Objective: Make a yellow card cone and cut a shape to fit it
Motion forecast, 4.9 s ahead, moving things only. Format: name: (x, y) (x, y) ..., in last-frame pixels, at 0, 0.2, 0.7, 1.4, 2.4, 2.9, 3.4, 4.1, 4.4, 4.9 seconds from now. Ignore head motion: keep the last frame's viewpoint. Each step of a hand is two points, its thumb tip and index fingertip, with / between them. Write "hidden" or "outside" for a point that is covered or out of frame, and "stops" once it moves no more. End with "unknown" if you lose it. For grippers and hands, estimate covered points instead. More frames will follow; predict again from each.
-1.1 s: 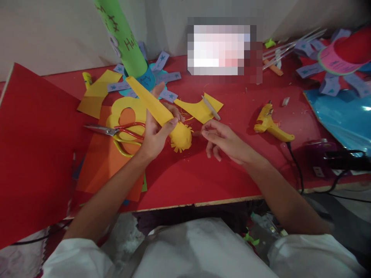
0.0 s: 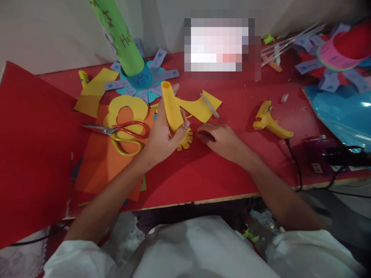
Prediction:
yellow card cone with fringed base: (174, 112) (169, 110) (183, 120) (180, 119) (177, 116) (182, 111) (178, 115) (172, 126) (185, 124) (180, 123)
left hand: (192, 123)/(188, 104) (189, 118)/(183, 99) (196, 131)/(191, 103) (151, 130)/(143, 102) (166, 139)/(172, 127) (168, 133)/(169, 121) (171, 132)/(171, 122) (176, 145)/(179, 131) (187, 143)/(182, 134) (186, 138)/(182, 127)
right hand: (200, 135)/(197, 137) (201, 134)/(197, 136) (205, 136)/(204, 99) (172, 112)/(179, 125) (160, 106)/(180, 125) (166, 90)/(190, 116) (167, 103)/(187, 122) (147, 127)/(168, 136) (143, 129)/(166, 133) (196, 138)/(197, 101)

